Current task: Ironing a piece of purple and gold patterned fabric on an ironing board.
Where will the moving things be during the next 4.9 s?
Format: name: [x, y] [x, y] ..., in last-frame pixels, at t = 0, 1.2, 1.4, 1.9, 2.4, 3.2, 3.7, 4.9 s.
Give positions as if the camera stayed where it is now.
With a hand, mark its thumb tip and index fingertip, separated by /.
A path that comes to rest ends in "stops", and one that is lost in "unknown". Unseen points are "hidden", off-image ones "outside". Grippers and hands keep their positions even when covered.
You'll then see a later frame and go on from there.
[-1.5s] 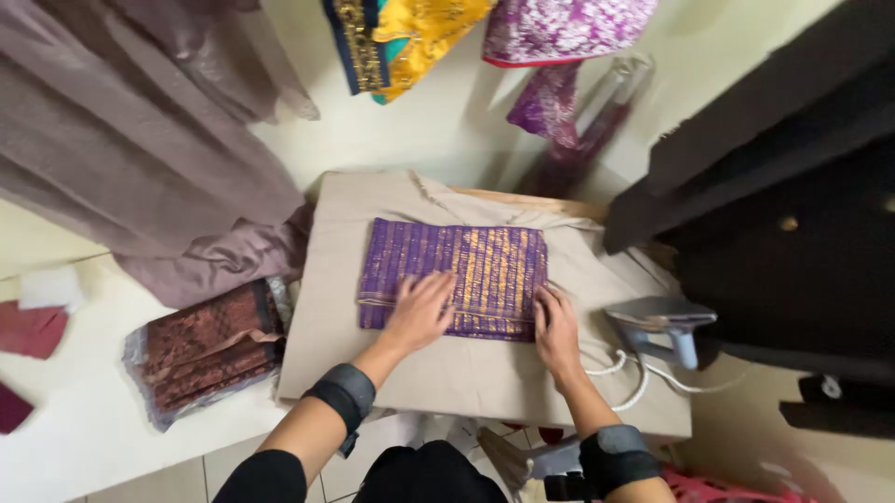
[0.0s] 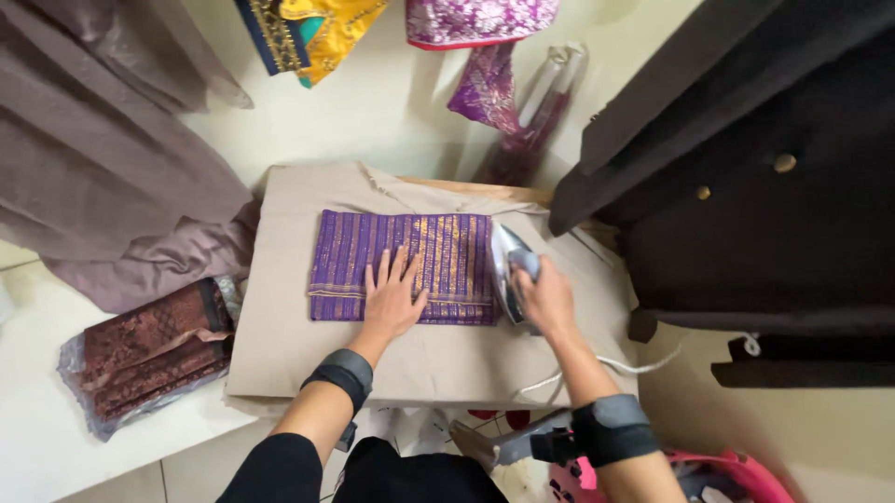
blue-grey and silver clothes iron: [516, 277] [475, 279] [476, 269] [464, 264] [469, 259] [476, 286] [462, 287] [461, 263]
right hand: [512, 271]/[529, 274] [463, 275]/[484, 270] [469, 259]/[492, 261] [459, 250]/[479, 253] [463, 239]/[485, 241] [476, 269]/[493, 276] [459, 279]/[479, 280] [459, 253]/[477, 254]

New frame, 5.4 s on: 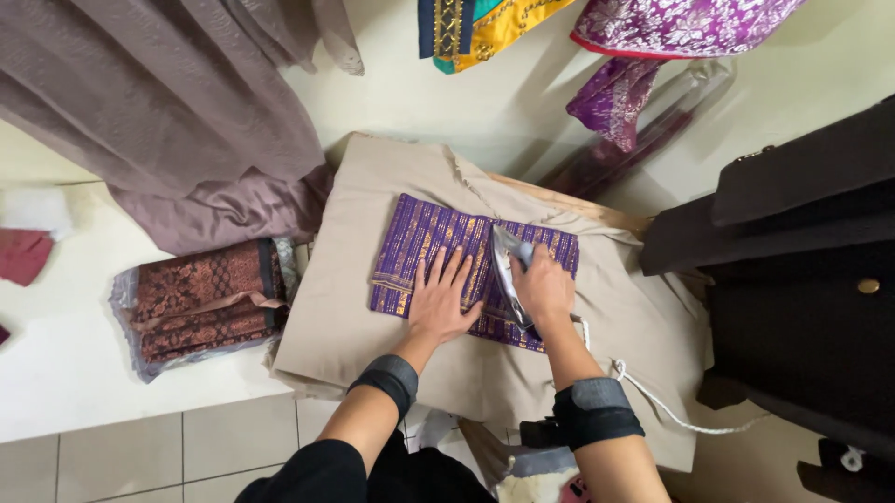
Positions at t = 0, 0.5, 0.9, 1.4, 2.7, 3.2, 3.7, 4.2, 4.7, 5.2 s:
blue-grey and silver clothes iron: [515, 277] [548, 278] [613, 279] [622, 319] [627, 327] [627, 327] [627, 327] [627, 327] [620, 328] [518, 327]
left hand: [479, 303]/[470, 259] [418, 312]/[427, 278] [448, 315]/[458, 282] [468, 320]/[477, 295] [373, 280]/[371, 280] [373, 303]/[373, 300] [414, 322]/[409, 283] [447, 335]/[447, 293] [449, 341]/[448, 302] [449, 341]/[443, 299]
right hand: [512, 262]/[534, 263] [553, 259]/[571, 268] [643, 279]/[630, 299] [639, 338]/[627, 338] [475, 314]/[473, 310] [477, 326]/[480, 314] [481, 324]/[512, 290] [572, 355]/[590, 362] [634, 342]/[641, 343] [504, 332]/[523, 320]

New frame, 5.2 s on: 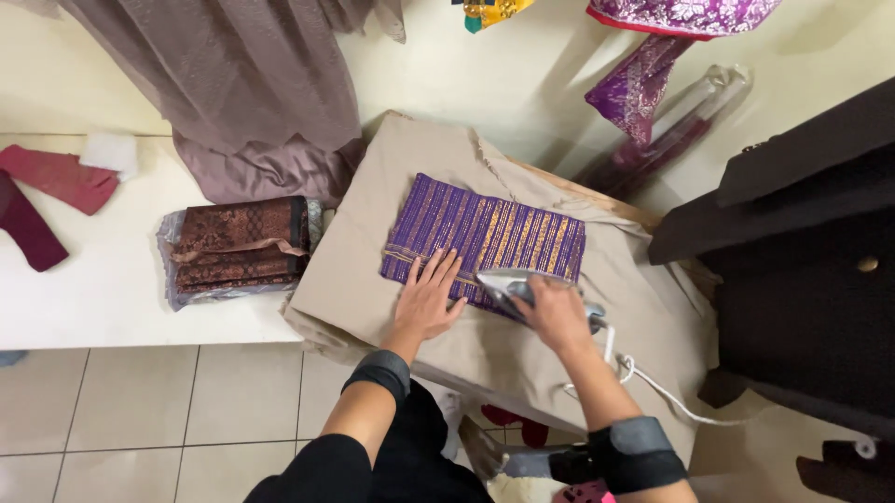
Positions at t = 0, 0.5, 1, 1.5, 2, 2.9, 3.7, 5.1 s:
blue-grey and silver clothes iron: [529, 295] [521, 293] [527, 281] [526, 247] [521, 257] [499, 278] [430, 262] [458, 284]
left hand: [462, 300]/[460, 260] [463, 300]/[459, 259] [462, 301]/[458, 261] [460, 302]/[456, 263] [461, 304]/[454, 259] [418, 290]/[411, 256] [392, 292]/[378, 252] [395, 297]/[390, 255]
right hand: [515, 298]/[533, 289] [508, 299]/[526, 285] [514, 272]/[534, 265] [517, 236]/[537, 234] [506, 249]/[529, 242] [486, 281]/[503, 267] [418, 267]/[433, 248] [442, 291]/[457, 276]

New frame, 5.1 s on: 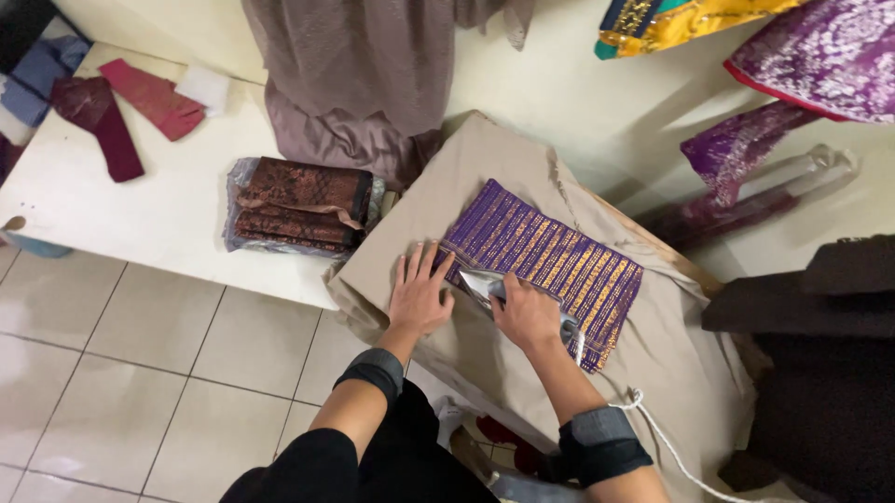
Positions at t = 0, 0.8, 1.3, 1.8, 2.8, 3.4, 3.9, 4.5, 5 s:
blue-grey and silver clothes iron: [509, 299] [559, 321] [508, 265] [505, 233] [543, 274] [551, 296] [551, 296] [559, 264] [527, 245]
left hand: [445, 296]/[450, 253] [460, 288]/[454, 255] [466, 273]/[450, 232] stops
right hand: [492, 302]/[510, 291] [545, 320]/[565, 313] [499, 257]/[515, 241] [500, 220]/[517, 215] [527, 265]/[550, 252] [539, 294]/[559, 283] [541, 293]/[560, 286] [552, 248]/[574, 246] [519, 235]/[540, 229]

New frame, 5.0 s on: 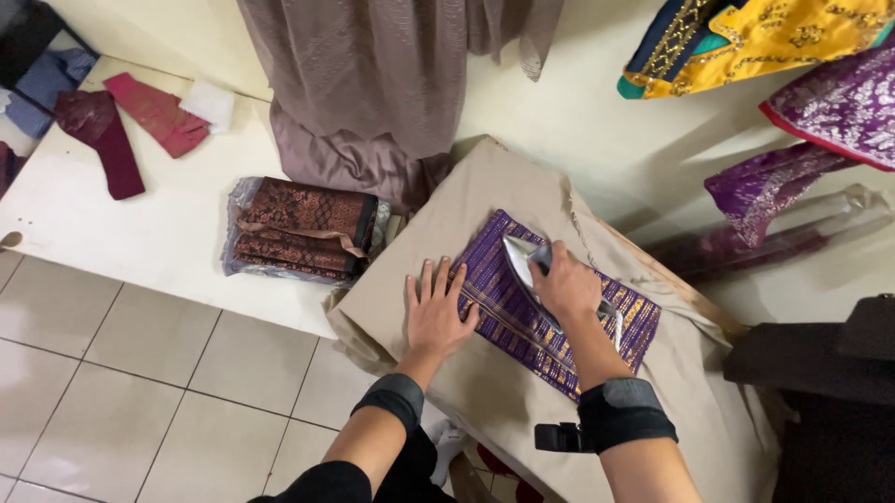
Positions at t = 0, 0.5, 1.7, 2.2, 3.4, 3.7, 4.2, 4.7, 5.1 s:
blue-grey and silver clothes iron: [540, 277] [528, 265] [602, 348] [604, 346] [599, 328] [576, 327] [569, 319] [554, 319] [535, 311]
right hand: [531, 266]/[553, 260] [521, 254]/[543, 245] [593, 335]/[616, 337] [597, 332]/[621, 335] [592, 315]/[617, 313] [569, 325]/[587, 316] [560, 312]/[581, 306] [541, 315]/[564, 307] [526, 308]/[547, 295]

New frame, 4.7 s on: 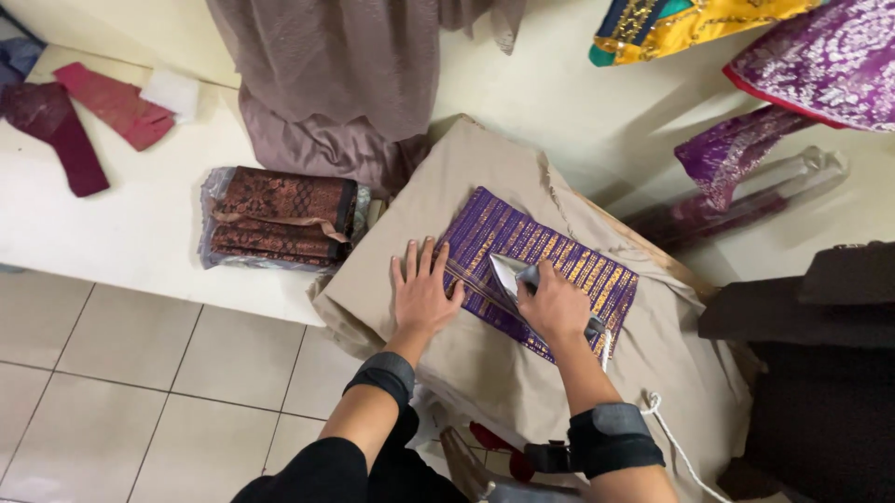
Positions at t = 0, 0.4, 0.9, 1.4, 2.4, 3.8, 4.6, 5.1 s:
blue-grey and silver clothes iron: [533, 291] [514, 284] [480, 275] [481, 280] [471, 292] [565, 318] [547, 284] [516, 259]
left hand: [459, 285]/[446, 246] [449, 288]/[439, 249] [417, 288]/[414, 252] [413, 287]/[412, 251] [416, 288]/[413, 246] [463, 295]/[476, 262] [470, 297]/[484, 260] [466, 293]/[471, 251]
right hand: [520, 288]/[541, 279] [505, 282]/[525, 269] [470, 274]/[485, 259] [466, 280]/[487, 268] [458, 297]/[478, 285] [579, 296]/[589, 310] [544, 274]/[563, 273] [514, 252]/[531, 246]

